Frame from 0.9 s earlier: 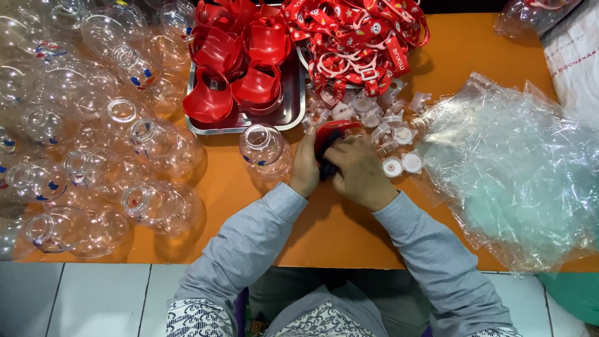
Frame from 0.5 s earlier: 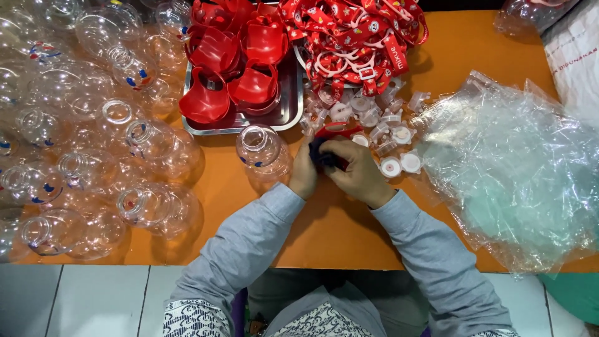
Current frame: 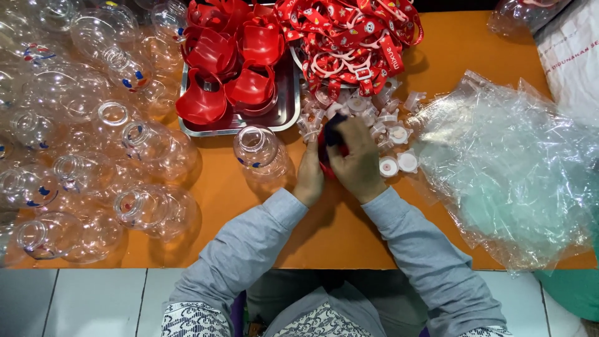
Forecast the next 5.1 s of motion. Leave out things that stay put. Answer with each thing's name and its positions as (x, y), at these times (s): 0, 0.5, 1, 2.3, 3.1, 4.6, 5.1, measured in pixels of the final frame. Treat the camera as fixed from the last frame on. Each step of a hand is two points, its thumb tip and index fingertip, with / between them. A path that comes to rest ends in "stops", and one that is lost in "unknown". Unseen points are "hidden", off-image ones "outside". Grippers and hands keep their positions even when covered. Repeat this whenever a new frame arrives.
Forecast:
red plastic bottle sleeve: (328, 154) (330, 150) (331, 136) (330, 148) (343, 149) (328, 172) (320, 184)
dark navy cloth: (334, 131) (346, 122) (322, 143) (334, 145) (359, 136) (321, 163) (318, 165)
clear snowman-shaped plastic bottle: (263, 158) (263, 158) (263, 158) (263, 158) (263, 158) (263, 158) (281, 166)
left hand: (307, 136)/(327, 131) (313, 131)/(330, 120) (306, 130)/(329, 122) (311, 135)/(334, 133) (325, 138)/(328, 119) (282, 155)/(209, 141) (296, 185)/(271, 134)
right hand: (332, 137)/(331, 131) (351, 132)/(348, 126) (323, 152)/(316, 143) (329, 146)/(330, 142) (347, 140)/(345, 130) (349, 142)/(341, 163) (330, 152)/(330, 173)

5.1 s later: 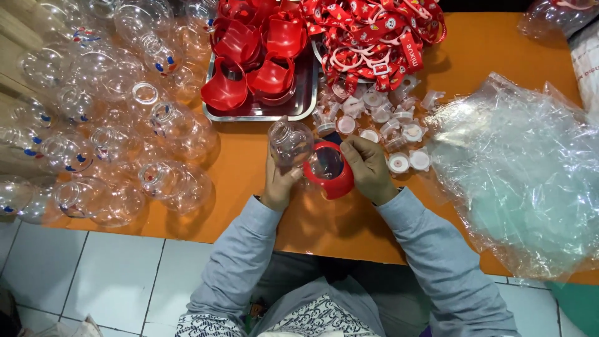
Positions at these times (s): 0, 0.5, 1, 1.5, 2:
red plastic bottle sleeve: (330, 171) (337, 179) (315, 149) (301, 152) (299, 154)
dark navy cloth: (330, 153) (330, 151) (353, 164) stops
clear snowman-shaped plastic bottle: (294, 150) (304, 164) (296, 154) (299, 148) (299, 148)
left hand: (307, 168)/(287, 119) (319, 191)/(303, 125) (305, 163)/(281, 121) (319, 176)/(298, 136) (316, 180)/(284, 128)
right hand: (343, 140)/(341, 162) (338, 146)/(340, 168) (299, 197)/(318, 126) (316, 167)/(317, 129) (305, 170)/(312, 126)

